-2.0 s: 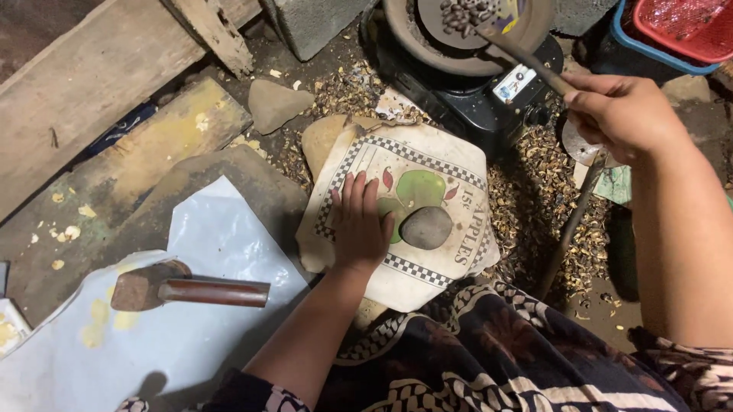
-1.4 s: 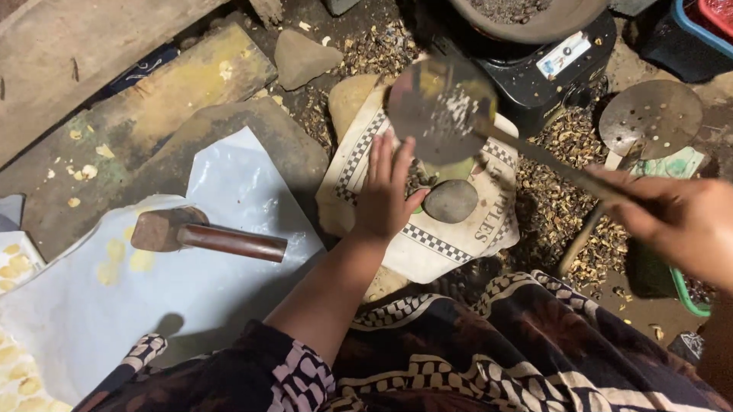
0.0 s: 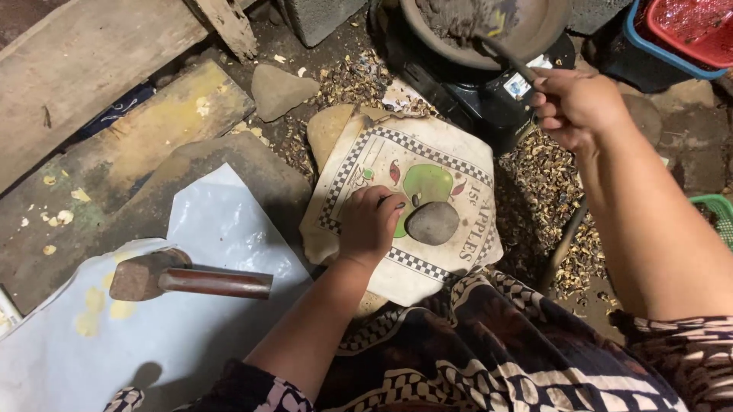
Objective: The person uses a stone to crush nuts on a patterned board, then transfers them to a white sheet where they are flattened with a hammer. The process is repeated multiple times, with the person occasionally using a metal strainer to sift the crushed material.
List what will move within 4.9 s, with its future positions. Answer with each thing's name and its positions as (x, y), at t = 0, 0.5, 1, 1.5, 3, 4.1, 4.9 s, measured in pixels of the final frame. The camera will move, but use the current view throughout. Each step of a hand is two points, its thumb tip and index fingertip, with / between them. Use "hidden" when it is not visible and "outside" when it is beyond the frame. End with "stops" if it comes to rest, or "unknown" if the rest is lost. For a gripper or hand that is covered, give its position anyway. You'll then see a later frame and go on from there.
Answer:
perforated metal strainer with wooden handle: (495, 41) (569, 20) (531, 34) (541, 79) stops
round grey stone: (432, 223) (432, 223) (432, 223) (432, 219) (413, 198) (422, 191) (417, 186)
batch of dark roasted nuts: (403, 204) (402, 204) (401, 205) (396, 206) (386, 205) (382, 199) (375, 201)
left hand: (399, 211)/(403, 201) (401, 211)/(400, 196) (400, 212)/(397, 199) (400, 211)/(392, 200) (391, 208)/(386, 194) (382, 202)/(380, 191) (376, 203)/(374, 193)
right hand: (545, 82)/(532, 70) (586, 75)/(591, 48) (572, 101)/(571, 74) (434, 243)/(424, 209) (409, 213)/(412, 178) (417, 209)/(420, 178) (409, 206)/(416, 178)

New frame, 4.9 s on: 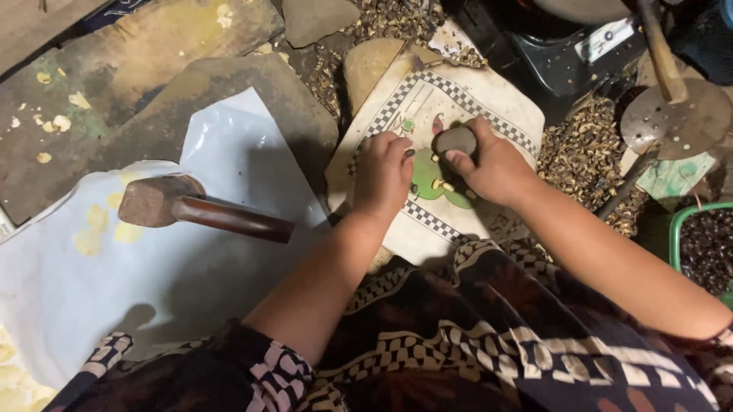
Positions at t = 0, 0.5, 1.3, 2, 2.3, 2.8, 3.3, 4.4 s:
round grey stone: (456, 144) (427, 151) (422, 146) (436, 150) (410, 142) (421, 134) (487, 143) (471, 153)
batch of dark roasted nuts: (409, 153) (406, 154) (400, 152) (413, 147) (385, 163) (403, 172) (453, 161) (398, 178)
left hand: (409, 157)/(410, 145) (408, 161)/(406, 143) (403, 158)/(403, 142) (414, 151)/(408, 142) (397, 170)/(392, 155) (408, 173)/(401, 162) (450, 161)/(446, 147) (429, 139)/(420, 131)
right hand: (449, 164)/(461, 134) (431, 171)/(435, 135) (430, 167)/(430, 129) (442, 175)/(439, 140) (419, 163)/(418, 123) (422, 156)/(427, 125) (483, 159)/(496, 124) (465, 173)/(480, 141)

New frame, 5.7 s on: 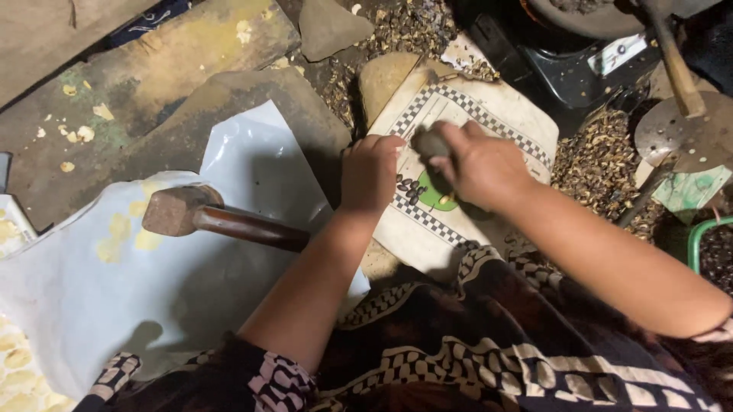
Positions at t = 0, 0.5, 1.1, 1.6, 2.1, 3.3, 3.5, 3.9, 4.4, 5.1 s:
round grey stone: (432, 145) (433, 132) (497, 141) stops
handful of pale yellow nut kernels: (444, 199) (444, 199) (444, 199) (444, 199) (444, 199) (444, 199) (461, 177) (454, 173) stops
left hand: (397, 151)/(401, 139) (415, 156)/(417, 145) (431, 152)/(432, 154) (411, 137)/(415, 152) (425, 167)/(429, 176) (467, 162)/(460, 180) (486, 185)/(481, 165) (458, 170)/(460, 167) (466, 186)/(461, 188) (458, 163)/(467, 159)
right hand: (439, 163)/(441, 127) (444, 161)/(444, 132) (468, 182)/(470, 181) (449, 191)/(452, 179) (460, 162)/(464, 156) (494, 183)/(490, 173) (496, 166)/(491, 188) (496, 174)/(494, 185) (479, 194)/(482, 188) (488, 207)/(482, 194)

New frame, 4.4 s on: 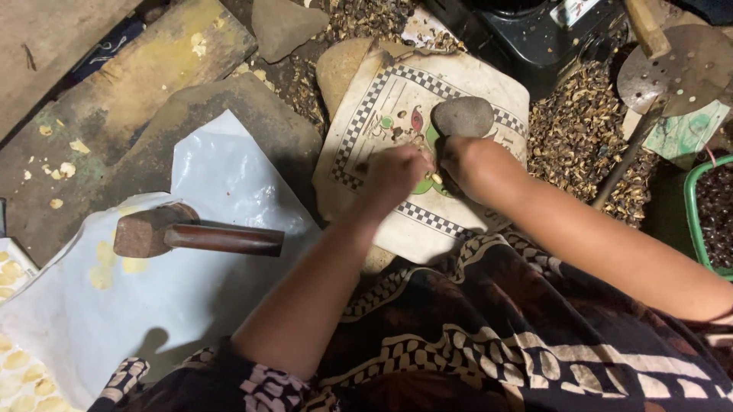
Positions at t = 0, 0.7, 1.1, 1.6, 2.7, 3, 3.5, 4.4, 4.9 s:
metal hammer with brown handle: (178, 236) (178, 236) (178, 236) (178, 236) (178, 236) (178, 236) (180, 226) (110, 250) (105, 258)
handful of pale yellow nut kernels: (415, 156) (415, 158) (415, 167) (410, 149) (404, 168) (215, 113) (153, 243) (116, 265) hidden
left hand: (433, 167)/(429, 170) (418, 146)/(429, 140) (414, 157)/(428, 141) (418, 155)/(421, 127) (398, 130)/(409, 130) (221, 88)/(237, 85) (135, 250)/(133, 243) (116, 279)/(111, 270) (131, 303)/(119, 298)
right hand: (448, 173)/(452, 166) (452, 186)/(447, 174) (463, 146)/(461, 159) (447, 180)/(450, 163) (460, 119)/(444, 113) (348, 112)/(328, 107) (190, 245)/(204, 210) (130, 258)/(150, 238) (121, 269)/(134, 239)

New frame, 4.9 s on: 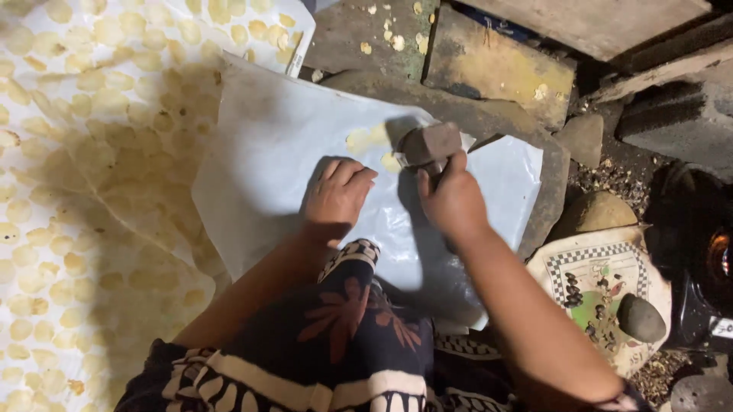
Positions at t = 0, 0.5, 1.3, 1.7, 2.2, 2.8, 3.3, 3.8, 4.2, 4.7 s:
metal hammer with brown handle: (434, 158) (474, 145) (544, 146) (486, 161) (601, 140) (478, 130) (576, 94) (425, 134) (423, 135) (392, 130)
handful of pale yellow nut kernels: hidden hidden hidden (390, 164) (389, 162) (386, 158) (372, 156) (357, 154) hidden hidden
left hand: (373, 185)/(374, 174) (399, 190)/(393, 183) (405, 181)/(403, 150) (392, 171)/(393, 160) (418, 165)/(407, 160) (386, 167)/(387, 161) (401, 149)/(389, 146) (362, 157)/(362, 145) (363, 147)/(365, 143) (349, 150)/(347, 138)
right hand: (421, 170)/(447, 163) (457, 169)/(469, 178) (503, 164)/(536, 163) (468, 180)/(493, 176) (549, 158)/(541, 188) (454, 162)/(481, 161) (538, 119)/(560, 117) (418, 151)/(443, 147) (420, 153)/(437, 149) (390, 150)/(408, 156)

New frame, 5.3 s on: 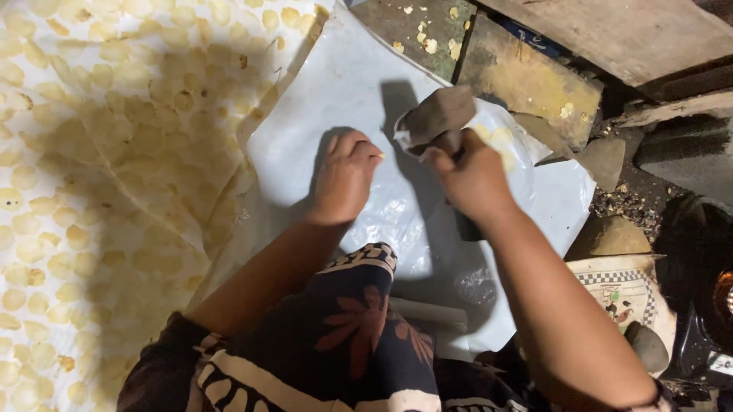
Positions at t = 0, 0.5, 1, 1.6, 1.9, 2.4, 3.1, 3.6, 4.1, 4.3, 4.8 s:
metal hammer with brown handle: (441, 135) (419, 161) (421, 153) (397, 146) (414, 118) (454, 247) (637, 222) (481, 194) (585, 176) (624, 198) (480, 160)
left hand: (382, 157)/(379, 156) (365, 165)/(365, 162) (358, 158)/(369, 148) (350, 159)/(351, 143) (348, 161)/(352, 149) (349, 168)/(352, 150) (438, 192)/(450, 168) (387, 184)/(390, 179) (421, 181)/(420, 153) (400, 185)/(420, 146) (381, 166)/(369, 129)
right hand: (431, 151)/(449, 153) (415, 185)/(439, 180) (417, 173)/(440, 168) (398, 170)/(418, 170) (408, 146)/(434, 140) (440, 260)/(465, 257) (581, 239)/(569, 254) (471, 204)/(494, 205) (520, 188)/(537, 191) (540, 202)/(527, 196) (453, 187)/(484, 188)

